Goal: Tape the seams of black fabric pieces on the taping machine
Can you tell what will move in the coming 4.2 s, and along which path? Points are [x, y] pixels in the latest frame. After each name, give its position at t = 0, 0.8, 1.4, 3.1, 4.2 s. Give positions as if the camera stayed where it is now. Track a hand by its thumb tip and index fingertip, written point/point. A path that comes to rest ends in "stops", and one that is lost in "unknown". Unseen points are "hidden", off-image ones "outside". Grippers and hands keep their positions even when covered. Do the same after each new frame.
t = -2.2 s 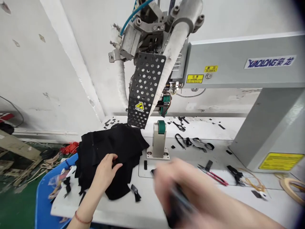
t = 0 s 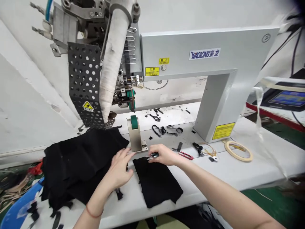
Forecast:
metal thread snips: [153, 156] [138, 110] [154, 132] [143, 112] [152, 110]
black fabric piece: [157, 181] [146, 161] [143, 155] [137, 139] [137, 129]
left hand: [131, 168]/[137, 153] [141, 146]/[140, 150] [141, 135]/[139, 136] [129, 123]/[128, 128] [128, 116]/[127, 120]
right hand: [149, 162]/[148, 159] [133, 110]/[134, 108] [147, 135]/[152, 138] [135, 112]/[140, 110] [145, 114]/[147, 115]

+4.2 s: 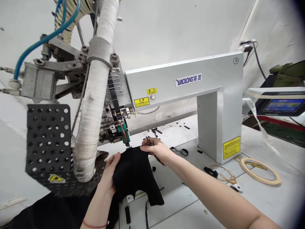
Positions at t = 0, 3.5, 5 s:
metal thread snips: [149, 141] [150, 174] [146, 192]
black fabric piece: [135, 173] [100, 198] outside
left hand: [122, 153]/[121, 157] [83, 173]/[91, 162] [128, 209]/[128, 222]
right hand: [141, 148]/[144, 148] [142, 179]/[138, 170] [141, 201]/[144, 193]

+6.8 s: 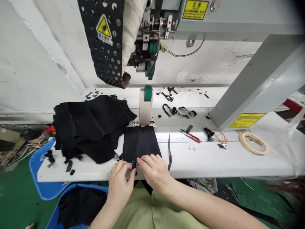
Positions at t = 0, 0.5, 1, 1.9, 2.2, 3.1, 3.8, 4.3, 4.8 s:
metal thread snips: [135, 163] [135, 161] [157, 138] [113, 149] [180, 126] [132, 200] [169, 121] [173, 116] [180, 119]
black fabric piece: [141, 144] [140, 144] [143, 154] [99, 118] [97, 111] [91, 121] stops
black fabric piece: hidden hidden hidden [101, 144] [103, 145] [149, 144] [141, 161] [150, 143] [141, 140]
left hand: [133, 169]/[132, 172] [128, 177]/[129, 178] [126, 147]/[125, 140] [89, 131]/[92, 128] [81, 121]/[84, 118] [123, 146]/[132, 144] [144, 132]/[146, 132] [144, 122]/[145, 122] [124, 119]/[125, 120]
right hand: [142, 164]/[138, 160] [141, 160]/[138, 157] [153, 138]/[154, 137] [115, 147]/[110, 147] [156, 123]/[156, 125] [136, 182]/[124, 164] [159, 133]/[147, 120] [165, 127]/[166, 125] [174, 130]/[172, 125]

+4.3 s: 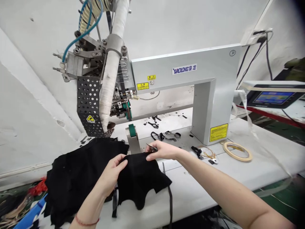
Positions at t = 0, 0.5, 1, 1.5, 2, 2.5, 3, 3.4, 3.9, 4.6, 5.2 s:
metal thread snips: [152, 148] [161, 147] [154, 151] [167, 165] [165, 189] [156, 162] [159, 143] [148, 145] [146, 149] [149, 126] [148, 123]
black fabric piece: [141, 178] [134, 177] [143, 181] [149, 189] [140, 195] [134, 196] [141, 168] [149, 170] [149, 165] [132, 153] [131, 148]
left hand: [129, 160]/[132, 159] [115, 159]/[117, 158] [145, 164]/[143, 162] [149, 223]/[155, 228] [160, 205]/[150, 181] [132, 164]/[133, 161] [125, 149]/[123, 153] [145, 148]/[141, 146] [145, 164]/[144, 160] [122, 132]/[121, 135] [124, 128]/[124, 129]
right hand: [148, 160]/[149, 157] [158, 159]/[157, 154] [150, 169]/[145, 160] [164, 165]/[159, 168] [159, 188]/[154, 183] [149, 177]/[149, 171] [151, 147]/[155, 149] [142, 152]/[144, 147] [140, 157]/[137, 146] [141, 124]/[143, 131] [142, 120]/[141, 125]

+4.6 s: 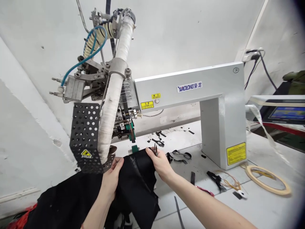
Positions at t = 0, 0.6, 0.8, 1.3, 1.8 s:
metal thread snips: [155, 150] [154, 145] [155, 144] [166, 181] [169, 195]
black fabric piece: [136, 188] [135, 178] [134, 177] [140, 195] [142, 206]
left hand: [124, 159]/[123, 161] [126, 151]/[126, 153] [127, 150]/[126, 152] [127, 190]/[130, 197] [130, 204]/[136, 210]
right hand: [146, 148]/[148, 156] [146, 142]/[146, 147] [146, 141]/[147, 147] [153, 186]/[153, 186] [158, 194]/[155, 197]

